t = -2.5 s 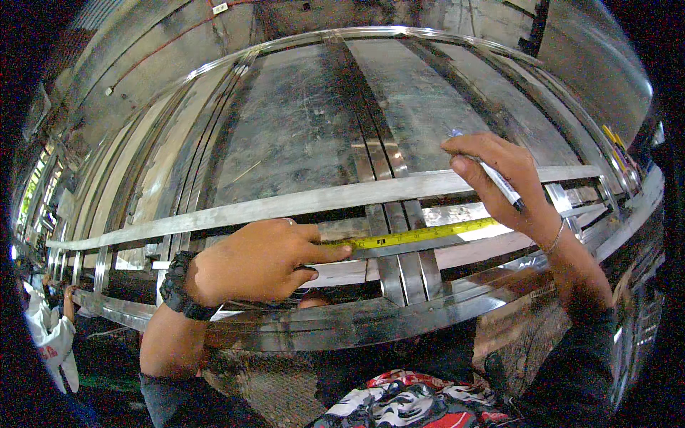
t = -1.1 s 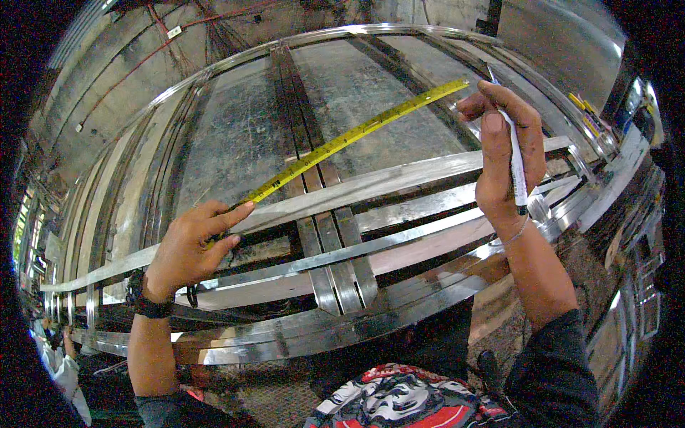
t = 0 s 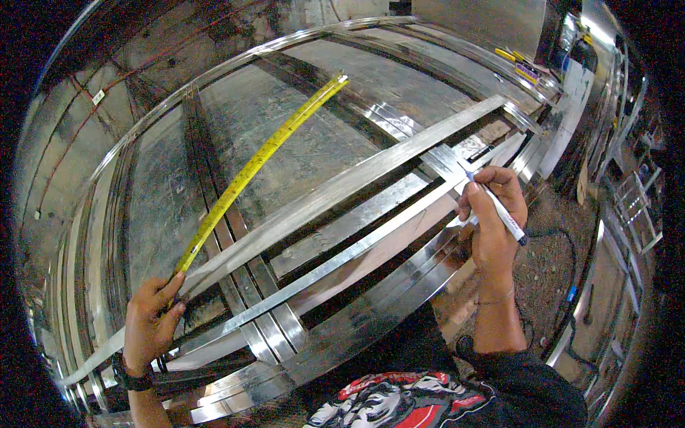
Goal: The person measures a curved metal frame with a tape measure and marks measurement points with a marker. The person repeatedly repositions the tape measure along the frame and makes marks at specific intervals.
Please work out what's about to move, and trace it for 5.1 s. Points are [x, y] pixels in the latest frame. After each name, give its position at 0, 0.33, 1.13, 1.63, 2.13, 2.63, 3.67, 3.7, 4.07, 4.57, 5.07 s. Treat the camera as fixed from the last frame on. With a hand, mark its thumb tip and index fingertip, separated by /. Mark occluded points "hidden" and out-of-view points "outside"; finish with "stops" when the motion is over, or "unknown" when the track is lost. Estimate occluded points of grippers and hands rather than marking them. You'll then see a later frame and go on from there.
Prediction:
yellow tape measure: [241, 180] [250, 194] [254, 212] [265, 199] [260, 196] [195, 184] [213, 212] [212, 214] [212, 212] [206, 216] [213, 217]
white marker with black end: [498, 209] [483, 200] [343, 325] [350, 322] [523, 203] [503, 140] [558, 161] [563, 156] [592, 152] [577, 138] [559, 139]
thin steel bar: [348, 255] [382, 235] [373, 225] [373, 225] [373, 225] [373, 225] [373, 225] [373, 225] [396, 217] [398, 222] [398, 228]
left hand: [179, 311]/[179, 277] [188, 304]/[190, 270] [191, 311]/[195, 279] [187, 314]/[190, 282] [179, 317]/[180, 283] [165, 318]/[158, 287] [171, 322]/[166, 296] [171, 322]/[166, 296] [170, 322]/[169, 298] [166, 325]/[164, 300] [169, 328]/[169, 297]
right hand: [473, 184]/[474, 176] [470, 190]/[466, 173] [328, 333]/[304, 314] [335, 330]/[315, 307] [491, 187]/[498, 177] [497, 150]/[492, 123] [544, 144]/[533, 135] [553, 138]/[538, 130] [576, 132]/[574, 138] [558, 125]/[562, 142] [536, 137]/[545, 150]

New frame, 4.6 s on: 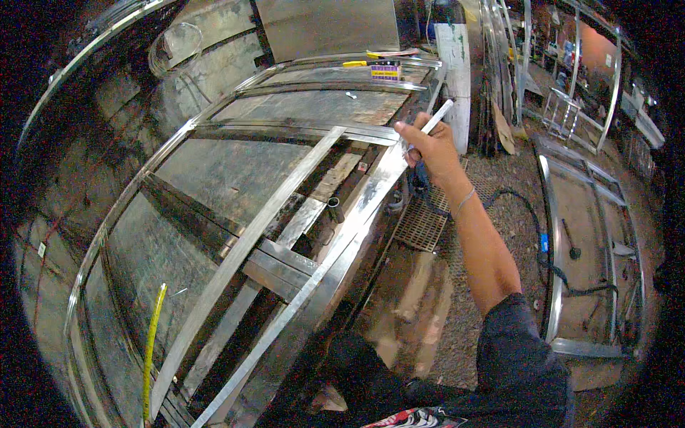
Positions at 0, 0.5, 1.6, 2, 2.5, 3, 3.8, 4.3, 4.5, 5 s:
white marker with black end: [432, 122] [412, 137] [429, 135] [388, 162] [355, 194] [353, 197] [316, 231] [284, 270] [285, 273] [285, 278]
thin steel bar: [303, 296] [310, 298] [303, 298] [294, 307] [292, 318] [293, 319] [291, 332] [288, 338] stops
right hand: [398, 124]/[415, 140] [379, 155]/[399, 161] [383, 145]/[405, 161] [341, 186]/[363, 197] [322, 221]/[349, 224] [327, 226]/[347, 226] [279, 267]/[309, 270] [258, 302]/[288, 302] [262, 302]/[289, 301] [268, 304]/[287, 299]

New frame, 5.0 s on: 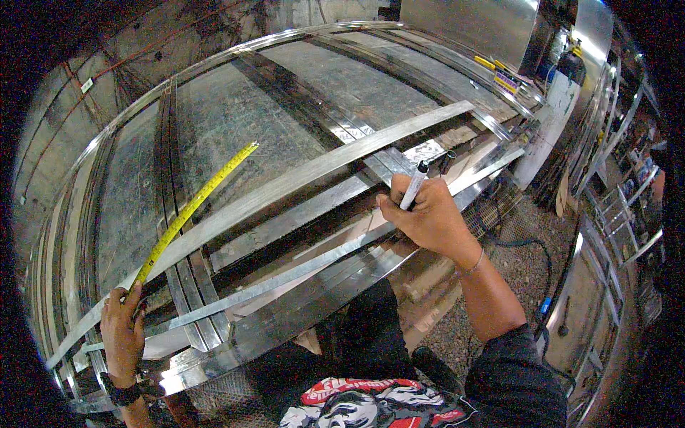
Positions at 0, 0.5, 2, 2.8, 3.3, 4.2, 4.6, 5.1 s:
yellow tape measure: [182, 218] [179, 223] [182, 226] [182, 227] [177, 232] [174, 239] stops
white marker with black end: [414, 186] [442, 167] [317, 221] [334, 204] [285, 237] [234, 258] [237, 262] [236, 265]
thin steel bar: [317, 263] [300, 270] [242, 296] [232, 299] [189, 319] [196, 314] stops
left hand: [136, 316]/[135, 284] [139, 314]/[138, 283] [143, 316]/[143, 282] [144, 315]/[143, 282] [147, 313]/[146, 280] stops
right hand: [381, 202]/[403, 206] [386, 183]/[412, 200] [282, 249]/[313, 253] [285, 230]/[317, 242] [237, 260]/[258, 247] [209, 295]/[229, 287] stops

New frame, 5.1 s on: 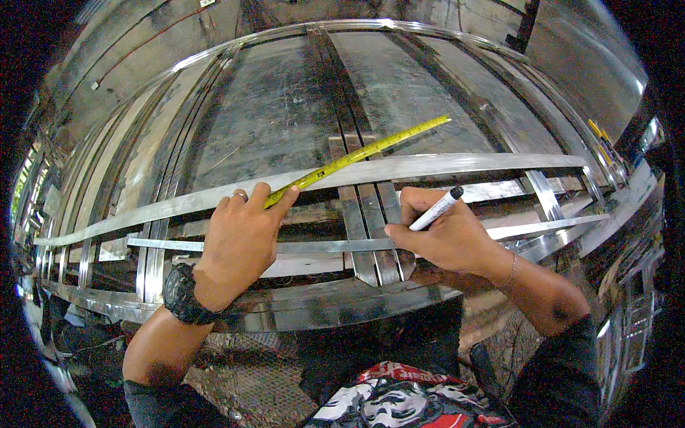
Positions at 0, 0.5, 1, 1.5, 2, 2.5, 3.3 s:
yellow tape measure: [345, 162] [347, 161] [362, 106] [350, 102] [350, 116] [394, 164] [380, 199]
white marker with black end: [436, 210] [469, 227] [478, 233] [504, 198] [514, 185] [578, 189] [481, 194]
thin steel bar: [374, 245] [383, 245] [412, 234] [477, 199] [456, 194] [432, 203] [432, 203]
left hand: [270, 225]/[291, 189] [270, 225]/[290, 189] [261, 200]/[280, 160] [237, 205]/[257, 163] [244, 218]/[261, 179] [259, 231]/[289, 194] [266, 240]/[298, 212]
right hand: [384, 233]/[415, 233] [435, 221]/[435, 208] [448, 235]/[448, 224] [483, 201]/[483, 191] [501, 192]/[496, 181] [555, 155]/[547, 143] [453, 195]/[444, 184]

